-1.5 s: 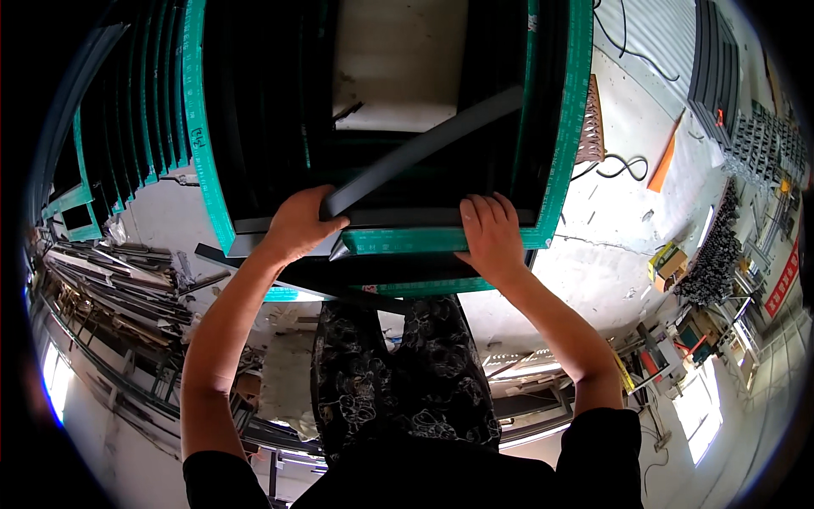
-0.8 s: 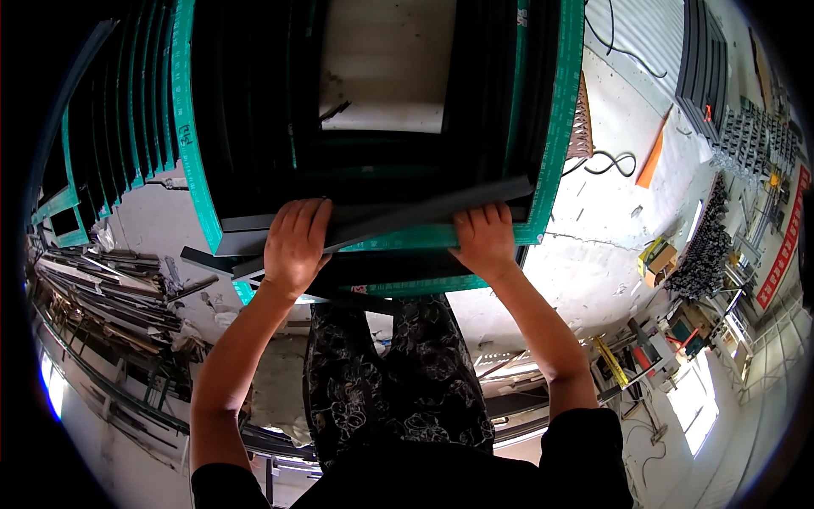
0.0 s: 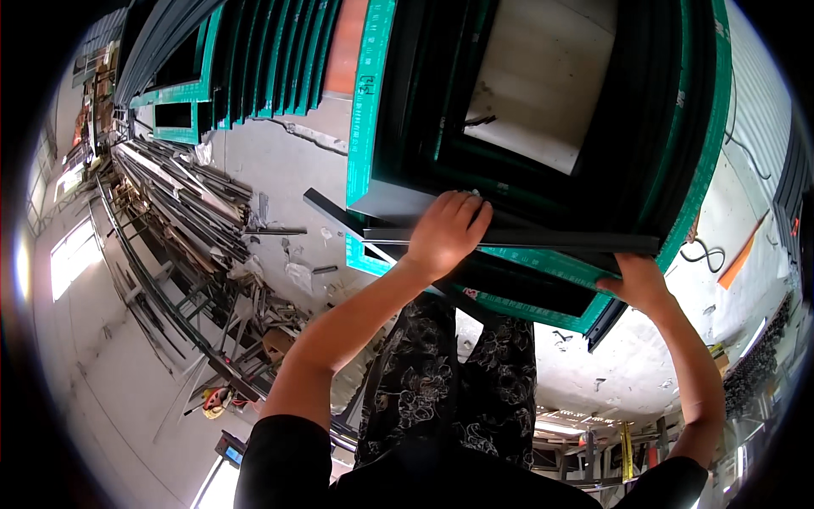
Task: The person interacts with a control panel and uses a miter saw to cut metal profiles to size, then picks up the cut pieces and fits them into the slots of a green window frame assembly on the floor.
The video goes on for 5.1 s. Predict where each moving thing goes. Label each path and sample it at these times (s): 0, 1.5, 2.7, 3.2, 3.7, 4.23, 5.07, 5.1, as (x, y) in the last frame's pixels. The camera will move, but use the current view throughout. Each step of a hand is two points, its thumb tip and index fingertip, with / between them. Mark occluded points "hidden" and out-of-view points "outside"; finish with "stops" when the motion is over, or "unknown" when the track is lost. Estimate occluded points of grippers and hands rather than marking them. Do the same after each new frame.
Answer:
dark grey metal profile strip: (515, 238) (494, 218) (508, 216) (517, 169) (510, 169) (508, 151) (516, 149) (522, 147)
dark grey metal profile strip: (506, 221) (498, 197) (510, 205) (532, 204) (531, 206) (536, 197) (546, 179) (553, 174)
left hand: (471, 222)/(484, 207) (429, 219)/(453, 188) (436, 223)/(466, 185) (475, 210)/(450, 194) (469, 205)/(455, 187) (470, 188)/(450, 175) (459, 177)/(470, 153) (462, 174)/(475, 149)
right hand: (602, 286)/(608, 244) (553, 264)/(575, 246) (561, 220)/(566, 222) (570, 234)/(583, 233) (565, 243)/(586, 241) (572, 219)/(592, 232) (573, 209)/(598, 197) (577, 201)/(601, 189)

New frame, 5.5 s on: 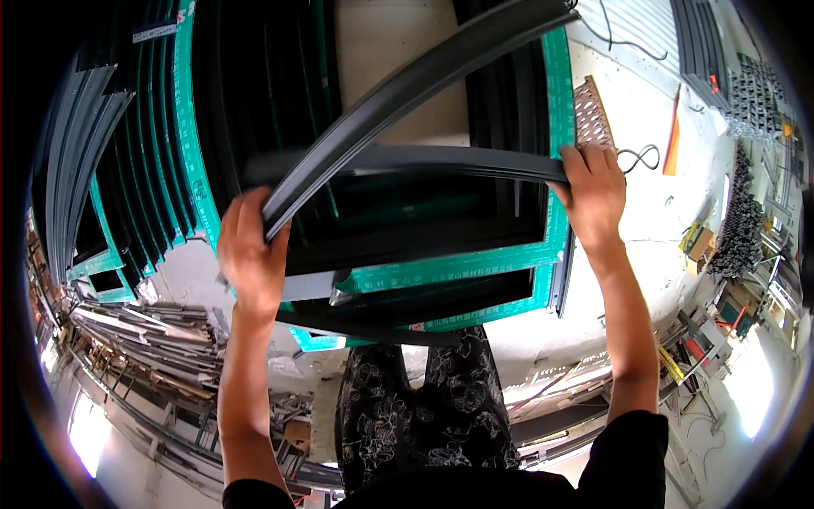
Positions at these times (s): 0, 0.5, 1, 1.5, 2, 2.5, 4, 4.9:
dark grey metal profile strip: (382, 104) (394, 209) (401, 241) (467, 211) (376, 313) (582, 129) (574, 97) (574, 97)
dark grey metal profile strip: (426, 160) (579, 115) (553, 132) (553, 132) (553, 132) hidden hidden hidden
dark grey metal profile strip: (350, 328) (350, 328) (350, 328) (350, 328) (350, 328) (341, 331) (363, 315) (372, 240)
left hand: (290, 206)/(267, 188) (355, 291)/(339, 271) (359, 290)/(348, 266) (401, 327)/(402, 308) (369, 331)/(358, 311) (351, 341)/(347, 321) (333, 345)/(326, 313) (376, 259)/(353, 236)
right hand: (552, 176)/(566, 152) (572, 173)/(588, 165) (449, 285)/(449, 265) (432, 330)/(430, 313) (441, 311)/(419, 282) (569, 197)/(598, 186) (550, 165)/(572, 135) (426, 252)/(438, 222)

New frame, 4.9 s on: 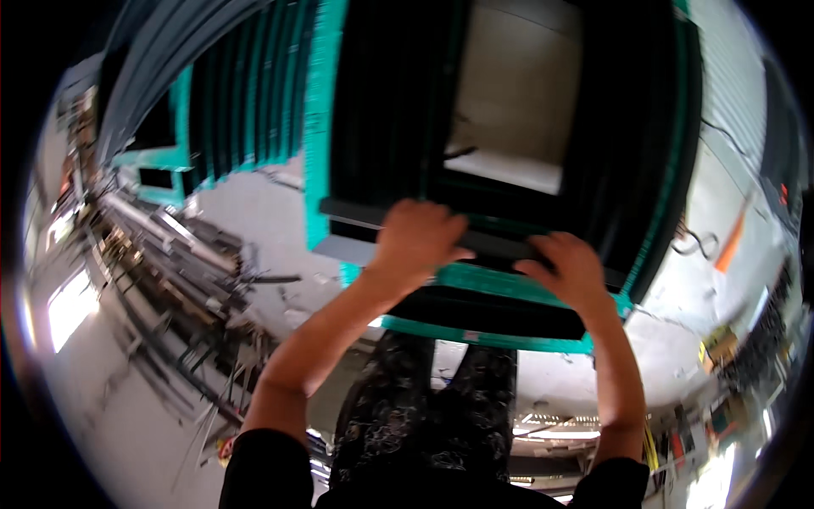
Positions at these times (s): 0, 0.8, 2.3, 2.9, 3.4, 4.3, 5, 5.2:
dark grey metal profile strip: (473, 241) (473, 226) (506, 258) (500, 253) (512, 255) (468, 252) (453, 247) (463, 250)
left hand: (470, 259)/(453, 230) (484, 245)/(472, 217) (440, 248)/(423, 216) (445, 245)/(427, 219) (463, 298)/(452, 222) (434, 272)/(454, 229) (438, 269)/(418, 225) (432, 289)/(422, 225)
right hand: (518, 268)/(534, 244) (525, 255)/(549, 234) (481, 263)/(504, 239) (475, 264)/(500, 255) (492, 290)/(522, 238) (554, 293)/(569, 254) (553, 279)/(573, 257) (545, 280)/(571, 269)

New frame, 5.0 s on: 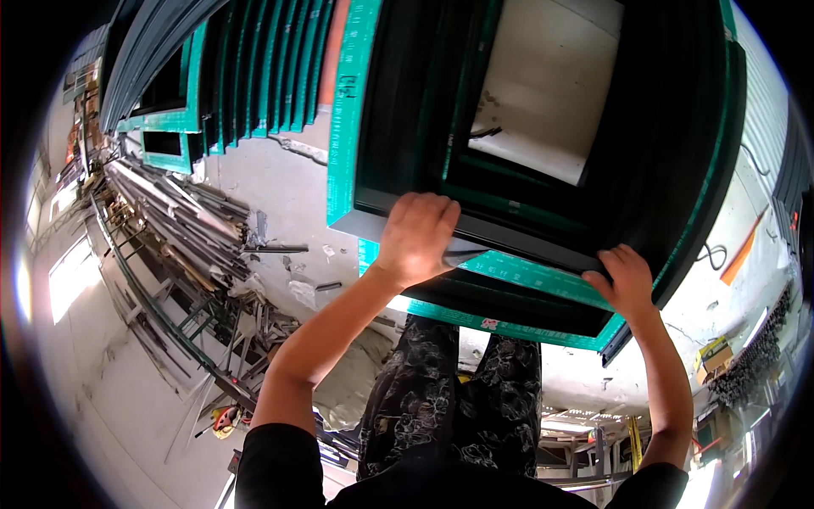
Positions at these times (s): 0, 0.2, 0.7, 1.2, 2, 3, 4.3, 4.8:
dark grey metal profile strip: (717, 185) (717, 185) (717, 185) (717, 185) (717, 185) (735, 208) (596, 249) (520, 240)
dark grey metal profile strip: (490, 233) (501, 237) (544, 244) (538, 235) (597, 113) (699, 188) (710, 194) (710, 194)
left hand: (469, 253)/(455, 206) (463, 274)/(459, 206) (444, 232)/(442, 204) (445, 224)/(444, 197) (454, 150)/(440, 129) (670, 242)/(657, 224) (519, 258)/(506, 200) (485, 234)/(455, 202)
right hand: (583, 275)/(603, 255) (573, 275)/(598, 266) (565, 268)/(589, 252) (559, 261)/(586, 255) (656, 140)/(685, 142) (718, 228)/(718, 224) (577, 252)/(586, 229) (528, 245)/(530, 233)

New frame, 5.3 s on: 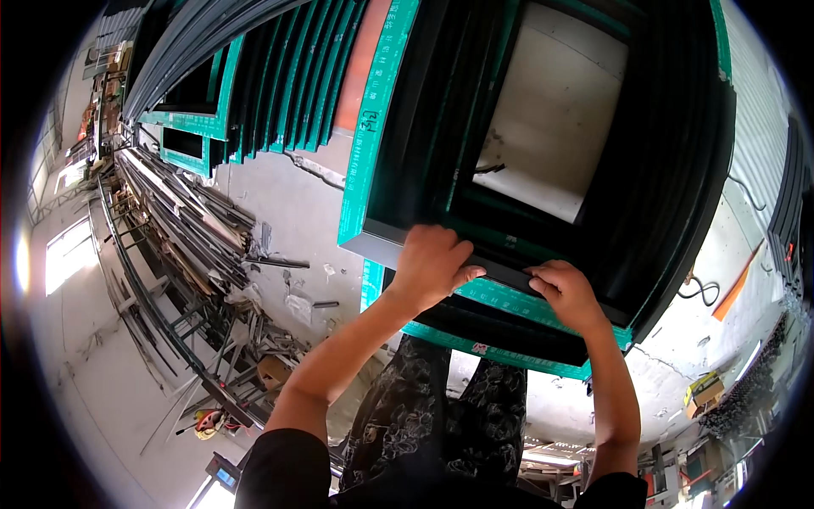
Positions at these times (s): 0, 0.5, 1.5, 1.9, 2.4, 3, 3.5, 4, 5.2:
dark grey metal profile strip: (490, 268) (486, 268) (506, 278) (509, 269) (504, 271) (512, 266) (512, 253) stops
dark grey metal profile strip: (706, 223) (706, 223) (706, 223) (706, 223) (706, 223) (706, 224) (583, 275) (420, 360) (422, 387)
dark grey metal profile strip: (694, 219) (694, 219) (694, 219) (694, 219) (694, 219) (703, 220) (574, 272) (423, 350) (449, 372)
left hand: (482, 272)/(461, 254) (472, 284)/(463, 251) (438, 264)/(444, 236) (431, 258)/(440, 232) (429, 264)/(449, 240) (452, 284)/(473, 245) (365, 230)/(377, 221) (343, 330)/(380, 313) (432, 373)/(451, 344)
right hand: (531, 285)/(529, 274) (530, 288)/(529, 275) (490, 304)/(519, 261) (486, 300)/(514, 260) (560, 291)/(603, 268) (666, 278)/(674, 294) (556, 371)/(559, 372) (546, 402)/(560, 386) (480, 390)/(489, 378)

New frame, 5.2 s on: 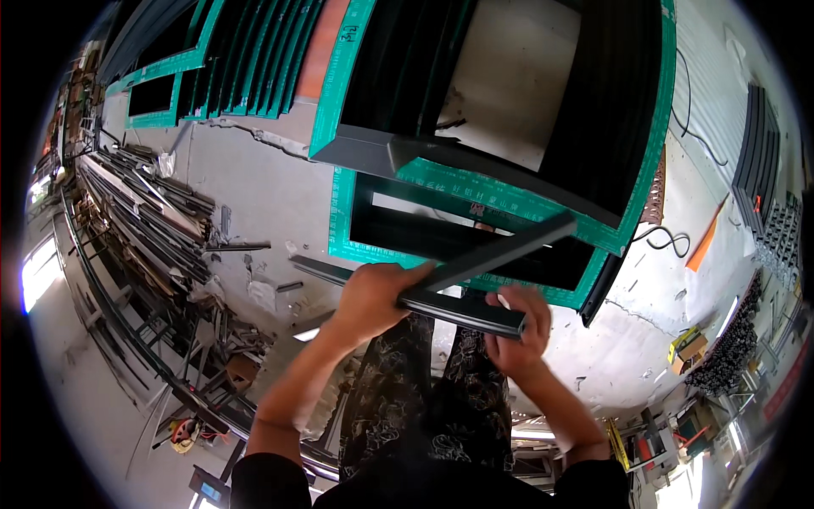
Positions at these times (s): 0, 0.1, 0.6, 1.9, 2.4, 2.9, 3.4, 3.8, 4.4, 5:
dark grey metal profile strip: (410, 299) (402, 309) (388, 307) (377, 258) (358, 238) (245, 369) (217, 409) (197, 398) (191, 397) (200, 402)
dark grey metal profile strip: (439, 277) (430, 301) (464, 259) (462, 257) (460, 240) (313, 310) (215, 404) (195, 394) (190, 394) (200, 401)
left hand: (415, 302)/(434, 261) (408, 311)/(431, 284) (392, 304)/(398, 272) (358, 262)/(372, 237) (380, 273)/(359, 257) (228, 375)/(244, 347) (211, 427)/(203, 404) (181, 404)/(186, 395) (192, 416)/(206, 419) (195, 403)/(195, 403)
right hand: (473, 313)/(482, 294) (474, 314)/(476, 275) (519, 292)/(530, 270) (476, 282)/(492, 273) (517, 298)/(529, 287) (392, 383)/(392, 361) (237, 407)/(221, 394) (202, 382)/(189, 374) (172, 360)/(167, 356) (176, 381)/(174, 384)

